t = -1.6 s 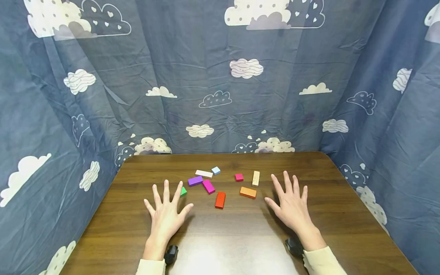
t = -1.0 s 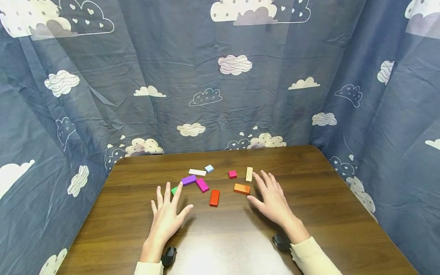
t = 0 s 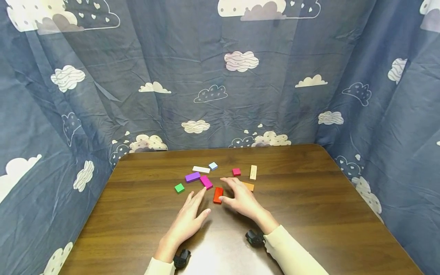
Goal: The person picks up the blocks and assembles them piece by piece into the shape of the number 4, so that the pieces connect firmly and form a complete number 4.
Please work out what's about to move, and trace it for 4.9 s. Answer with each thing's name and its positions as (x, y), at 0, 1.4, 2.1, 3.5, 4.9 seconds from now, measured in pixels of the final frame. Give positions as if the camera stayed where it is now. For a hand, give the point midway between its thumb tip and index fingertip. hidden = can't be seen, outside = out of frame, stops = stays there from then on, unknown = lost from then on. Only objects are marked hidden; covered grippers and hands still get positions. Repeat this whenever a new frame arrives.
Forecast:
red rectangular block: (218, 195) (219, 196) (219, 198) (226, 214) (225, 214)
left hand: (214, 197) (222, 204) (219, 200) (229, 212) (228, 210)
right hand: (226, 187) (225, 196) (225, 198) (232, 214) (233, 211)

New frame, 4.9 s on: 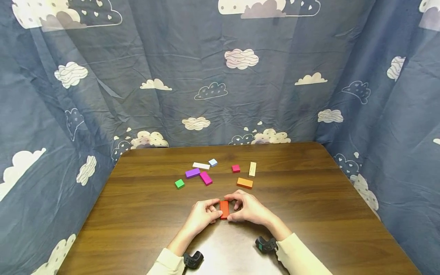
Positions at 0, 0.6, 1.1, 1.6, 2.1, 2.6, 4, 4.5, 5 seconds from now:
orange rectangular block: (245, 183) (245, 183) (245, 183) (244, 183) (244, 183) (244, 184) (238, 182) (231, 182) (227, 186)
right hand: (232, 207) (240, 189) (249, 181) (251, 182) (253, 184) (253, 185) (247, 177) (240, 178) (234, 181)

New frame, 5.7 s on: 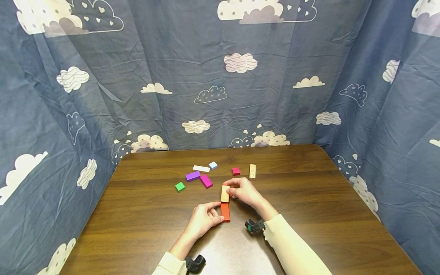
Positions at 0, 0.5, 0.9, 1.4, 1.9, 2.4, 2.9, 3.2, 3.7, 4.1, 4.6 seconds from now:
right hand: (231, 187) (230, 193) (231, 194) (231, 194) (231, 195) (230, 194) (232, 184) (235, 179) (241, 171) stops

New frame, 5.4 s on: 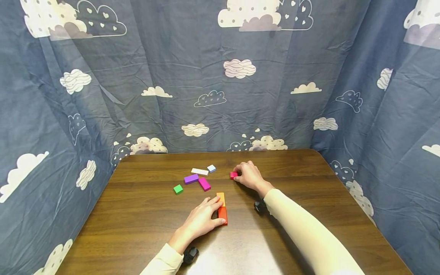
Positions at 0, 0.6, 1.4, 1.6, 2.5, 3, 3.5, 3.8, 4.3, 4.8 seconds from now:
small pink square block: (234, 175) (233, 175) (225, 180) (223, 183) (220, 189) stops
right hand: (240, 175) (239, 175) (231, 181) (230, 182) (226, 188) stops

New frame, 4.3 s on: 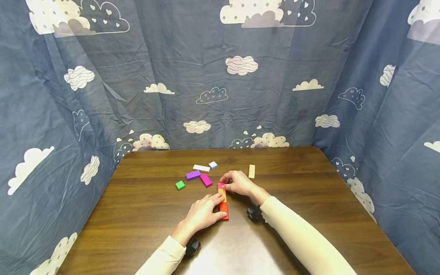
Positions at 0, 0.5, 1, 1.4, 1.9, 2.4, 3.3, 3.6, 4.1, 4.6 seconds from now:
magenta rectangular block: (206, 180) (206, 180) (206, 180) (206, 180) (206, 180) (206, 179) (205, 180) (206, 177) (207, 175) (215, 174)
left hand: (231, 204) (231, 202) (221, 196) (204, 191) (194, 190) (193, 190) (192, 190) (192, 188) stops
right hand: (228, 184) (228, 183) (223, 177) (216, 176) (212, 180) (211, 180) (215, 179) (215, 177) (218, 176) (225, 174)

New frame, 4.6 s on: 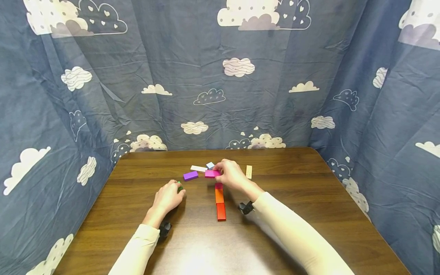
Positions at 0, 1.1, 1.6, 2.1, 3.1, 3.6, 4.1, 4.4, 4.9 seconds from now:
magenta rectangular block: (212, 174) (230, 182) (232, 184) stops
left hand: (190, 187) (191, 187) (191, 187) (191, 187) (190, 186) (193, 178) (198, 174) stops
right hand: (222, 174) (238, 182) (240, 184) stops

